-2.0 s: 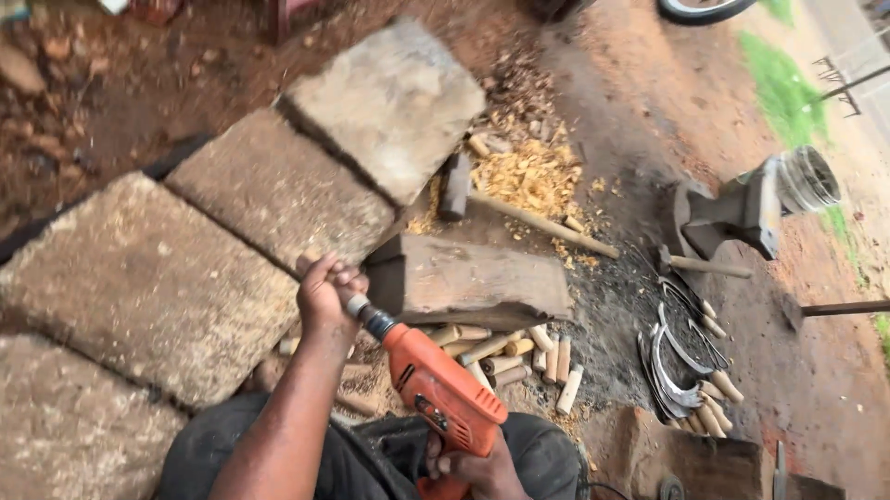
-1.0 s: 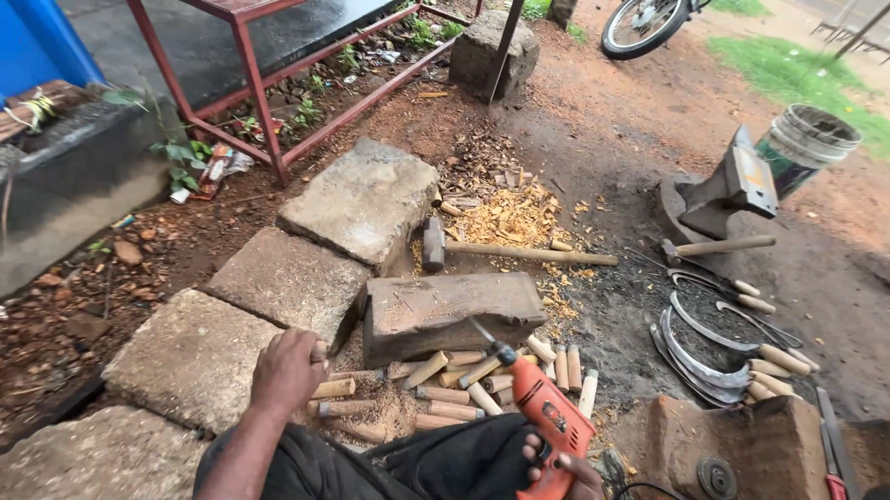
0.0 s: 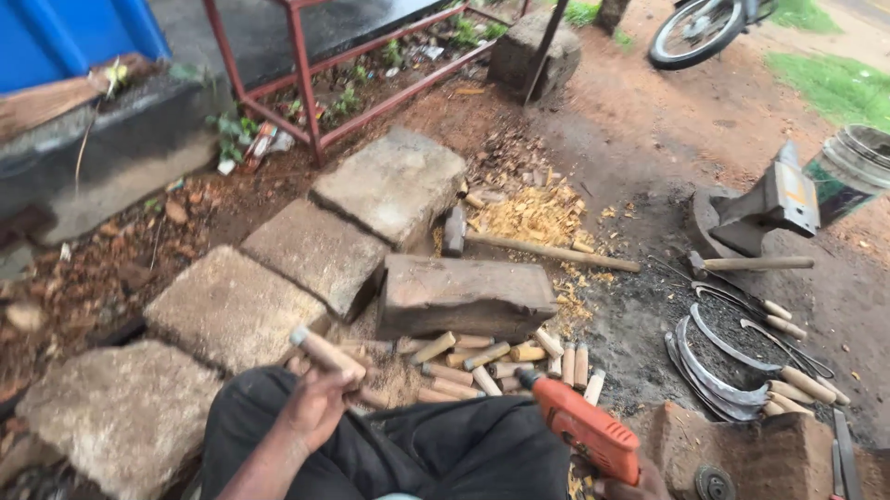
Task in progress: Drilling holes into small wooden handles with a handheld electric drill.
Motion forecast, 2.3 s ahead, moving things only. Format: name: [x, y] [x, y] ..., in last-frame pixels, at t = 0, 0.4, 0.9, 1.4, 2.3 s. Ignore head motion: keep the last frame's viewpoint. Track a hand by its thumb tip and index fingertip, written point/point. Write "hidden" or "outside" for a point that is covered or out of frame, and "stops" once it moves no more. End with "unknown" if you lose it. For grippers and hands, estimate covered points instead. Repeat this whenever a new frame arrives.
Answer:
orange electric drill: [581, 426] [579, 388] [576, 389] [573, 387] [489, 384]
wooden handle with metal ferrule: [328, 356] [348, 320] [370, 342] [394, 369] [368, 293]
left hand: [347, 365]/[355, 352] [329, 298]/[360, 307] [390, 350]/[383, 342] [402, 359]/[404, 337] [342, 282]/[363, 276]
right hand: [602, 484]/[592, 432] [586, 429]/[576, 391] [589, 422]/[571, 395] [584, 418]/[568, 391] [496, 447]/[508, 402]

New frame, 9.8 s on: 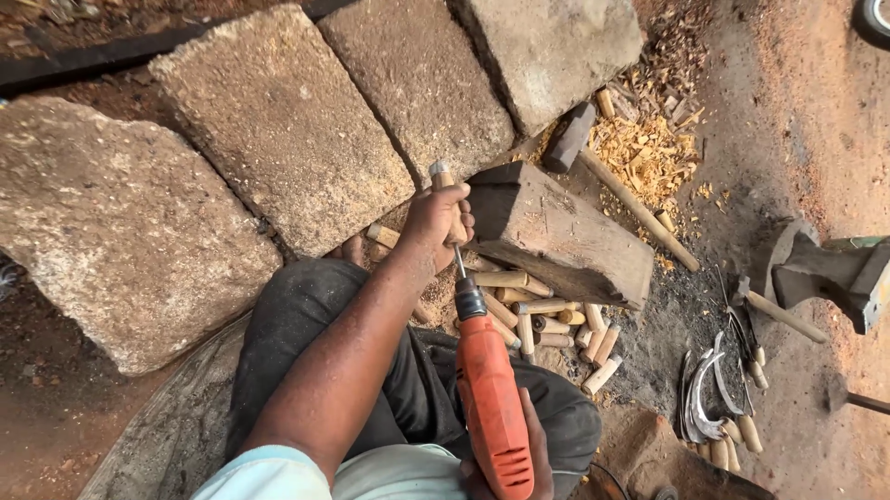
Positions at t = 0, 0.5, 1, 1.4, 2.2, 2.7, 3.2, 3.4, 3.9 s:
orange electric drill: [489, 392] [490, 392] [488, 394] [487, 390] [488, 398] [489, 398] [482, 389] [481, 386] [509, 383]
right hand: [532, 411]/[485, 400] [469, 454]/[527, 404] [468, 450]/[528, 402] [470, 446]/[525, 398] [463, 467]/[525, 399] [513, 434]/[511, 405] [458, 449]/[501, 399] [457, 444]/[509, 393] [486, 457]/[498, 415]

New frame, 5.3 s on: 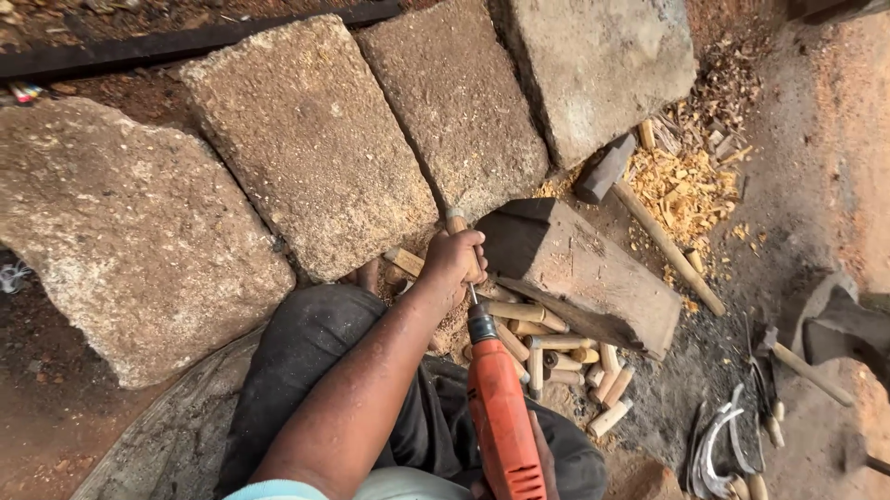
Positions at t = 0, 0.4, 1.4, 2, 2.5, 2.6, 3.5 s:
orange electric drill: hidden [490, 413] [484, 398] [486, 398] [479, 403] [460, 390] [501, 413]
wooden handle with metal ferrule: [463, 244] [450, 236] [439, 231] [439, 245] [443, 238] [442, 239] [444, 189]
left hand: [480, 235]/[478, 238] [467, 225]/[463, 225] [456, 218]/[453, 220] [460, 236]/[453, 239] [464, 235]/[456, 233] [463, 239]/[451, 231] [473, 184]/[463, 183]

